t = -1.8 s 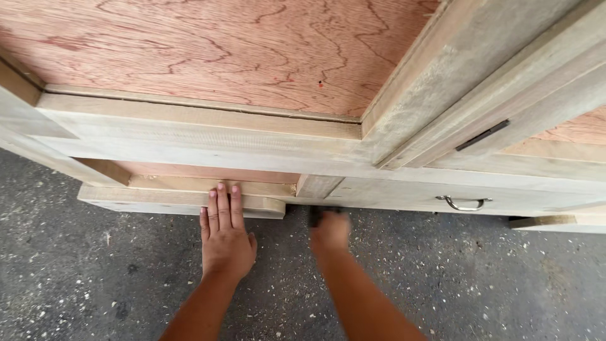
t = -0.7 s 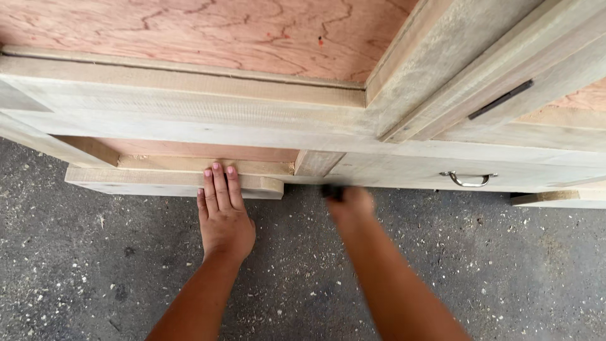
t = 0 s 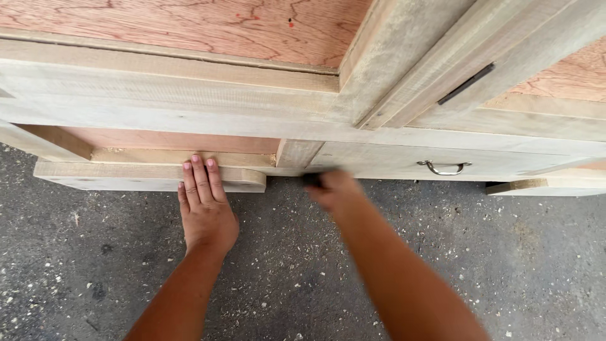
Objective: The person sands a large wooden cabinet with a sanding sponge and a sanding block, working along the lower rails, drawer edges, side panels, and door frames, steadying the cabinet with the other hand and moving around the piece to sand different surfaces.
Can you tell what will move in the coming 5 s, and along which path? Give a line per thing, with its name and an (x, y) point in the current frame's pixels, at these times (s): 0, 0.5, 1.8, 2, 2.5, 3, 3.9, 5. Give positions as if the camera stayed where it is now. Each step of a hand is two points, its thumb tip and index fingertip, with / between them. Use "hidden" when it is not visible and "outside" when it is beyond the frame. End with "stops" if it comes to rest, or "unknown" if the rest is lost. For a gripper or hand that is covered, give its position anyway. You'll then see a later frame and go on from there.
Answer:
folded black sandpaper with yellow backing: (313, 179) (334, 180) (273, 189) (275, 188) (273, 192) (269, 191) (186, 185) (177, 171)
left hand: (221, 203)/(204, 159) (222, 205)/(204, 160) (238, 213)/(211, 165) (237, 212)/(210, 163) (233, 211)/(206, 163) (230, 210)/(206, 164) (159, 197)/(180, 183) (159, 184)/(166, 164)
right hand: (326, 171)/(319, 167) (343, 173)/(336, 169) (277, 191)/(273, 180) (275, 193)/(269, 182) (274, 194)/(273, 181) (273, 194)/(272, 183) (253, 193)/(258, 189) (242, 163)/(223, 172)

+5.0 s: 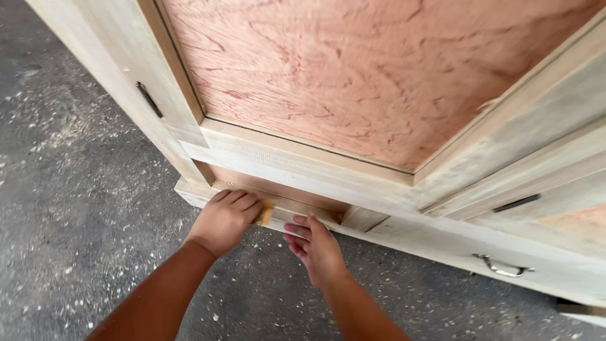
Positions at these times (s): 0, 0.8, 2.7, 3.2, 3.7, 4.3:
folded black sandpaper with yellow backing: (263, 212) (268, 205) (315, 224) (268, 212) (237, 214) (297, 227)
left hand: (248, 219)/(257, 205) (254, 222)/(280, 206) (321, 239)/(338, 226) (281, 224)/(294, 209) (230, 224)/(252, 209) (278, 239)/(297, 230)
right hand: (312, 217)/(294, 221) (288, 206)/(286, 199) (342, 236)/(333, 242) (301, 223)/(295, 231) (255, 227)/(254, 234) (306, 233)/(295, 238)

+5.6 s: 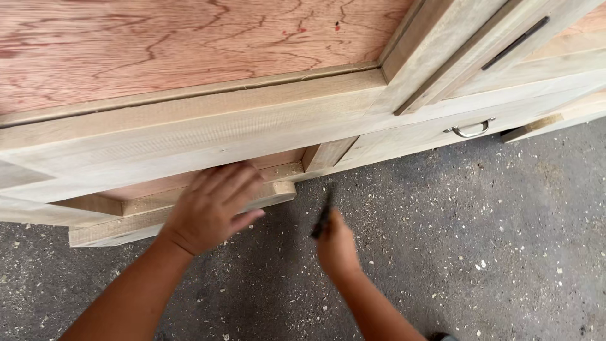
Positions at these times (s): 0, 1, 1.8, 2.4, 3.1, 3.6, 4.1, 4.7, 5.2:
folded black sandpaper with yellow backing: (324, 214) (306, 183) (300, 198) (295, 192) (259, 197) (163, 223) (277, 194) (97, 199) (106, 206)
left hand: (267, 214)/(267, 178) (258, 213)/(268, 177) (259, 214)/(269, 177) (259, 213)/(269, 177) (258, 218)/(258, 190) (152, 235)/(148, 211) (271, 202)/(274, 192) (91, 211)/(106, 220) (105, 205)/(135, 213)
right hand: (321, 228)/(318, 216) (300, 205)/(297, 201) (299, 202)/(299, 197) (300, 202)/(300, 194) (279, 210)/(272, 204) (290, 228)/(289, 183) (293, 227)/(293, 185) (229, 220)/(204, 176) (227, 228)/(200, 181)

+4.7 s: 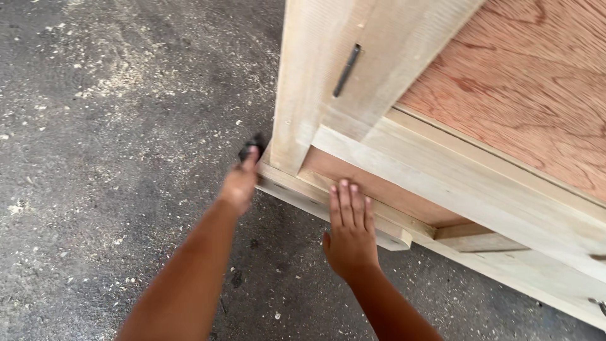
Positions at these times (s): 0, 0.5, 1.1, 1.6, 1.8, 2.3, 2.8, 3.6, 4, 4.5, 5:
folded black sandpaper with yellow backing: (252, 150) (254, 158) (239, 176) (244, 167) (244, 173) (244, 176) (248, 185) (308, 208) (334, 224) (337, 224) (339, 225)
left hand: (247, 155)/(241, 166) (257, 158)/(263, 175) (240, 185)/(245, 198) (247, 163)/(255, 167) (245, 169)/(253, 171) (244, 172)/(251, 171) (247, 178)/(256, 178) (299, 202)/(304, 200) (327, 213)/(329, 211) (338, 217)/(342, 216) (344, 215)/(350, 216)
right hand: (327, 232)/(340, 188) (320, 236)/(330, 189) (318, 235)/(328, 189) (318, 235)/(328, 188) (318, 237)/(328, 190) (318, 235)/(328, 187) (319, 237)/(329, 187) (393, 276)/(405, 240) (389, 275)/(403, 248) (384, 279)/(391, 264) (380, 286)/(386, 272)

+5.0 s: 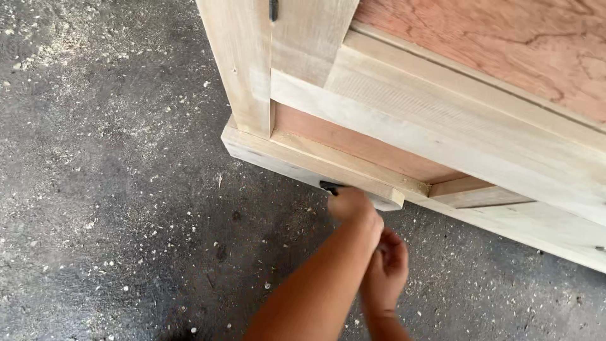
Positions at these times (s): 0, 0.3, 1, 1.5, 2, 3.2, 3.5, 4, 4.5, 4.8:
folded black sandpaper with yellow backing: (330, 188) (240, 160) (263, 167) (211, 141) (211, 75) outside (236, 105) (248, 127) (247, 60) (258, 130)
left hand: (335, 177)/(341, 177) (252, 155)/(260, 155) (276, 165)/(286, 165) (213, 143)/(210, 133) (188, 74)/(163, 43) outside (237, 104)/(255, 107) (247, 123)/(254, 122) (253, 78)/(278, 94) (257, 114)/(281, 123)
right hand: (375, 245)/(380, 232) (386, 250)/(391, 236) (384, 252)/(390, 240) (370, 239)/(377, 227) (367, 216)/(374, 201) (352, 200)/(362, 182) (356, 205)/(364, 188) (356, 205)/(363, 185) (355, 215)/(364, 195) (351, 215)/(359, 196)

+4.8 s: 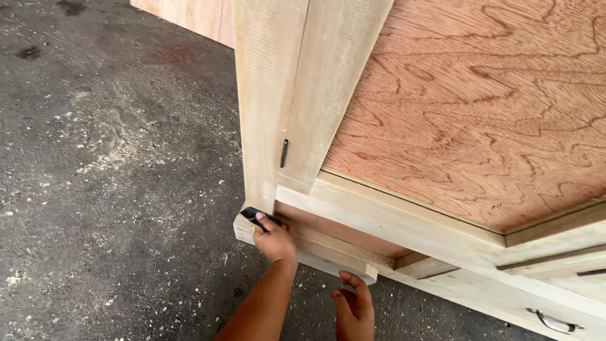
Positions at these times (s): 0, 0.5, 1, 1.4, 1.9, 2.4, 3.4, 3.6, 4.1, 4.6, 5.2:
folded black sandpaper with yellow backing: (259, 218) (269, 204) (342, 263) (294, 225) (300, 235) (332, 236) (303, 230) (395, 264) (337, 242) (292, 224) (327, 227)
left hand: (259, 206)/(277, 212) (284, 207)/(297, 218) (342, 260)/(341, 270) (273, 205)/(285, 205) (290, 223)/(288, 226) (317, 223)/(326, 221) (290, 219)/(298, 218) (375, 242)/(377, 243) (327, 231)/(328, 226) (287, 218)/(289, 213) (319, 223)/(323, 219)
right hand: (337, 294)/(343, 275) (350, 289)/(349, 276) (355, 277)/(330, 264) (320, 222)/(314, 217) (329, 235)/(313, 236) (362, 237)/(352, 232) (330, 232)/(329, 223) (412, 265)/(404, 253) (358, 242)/(354, 235) (320, 226)/(320, 219) (348, 231)/(346, 223)

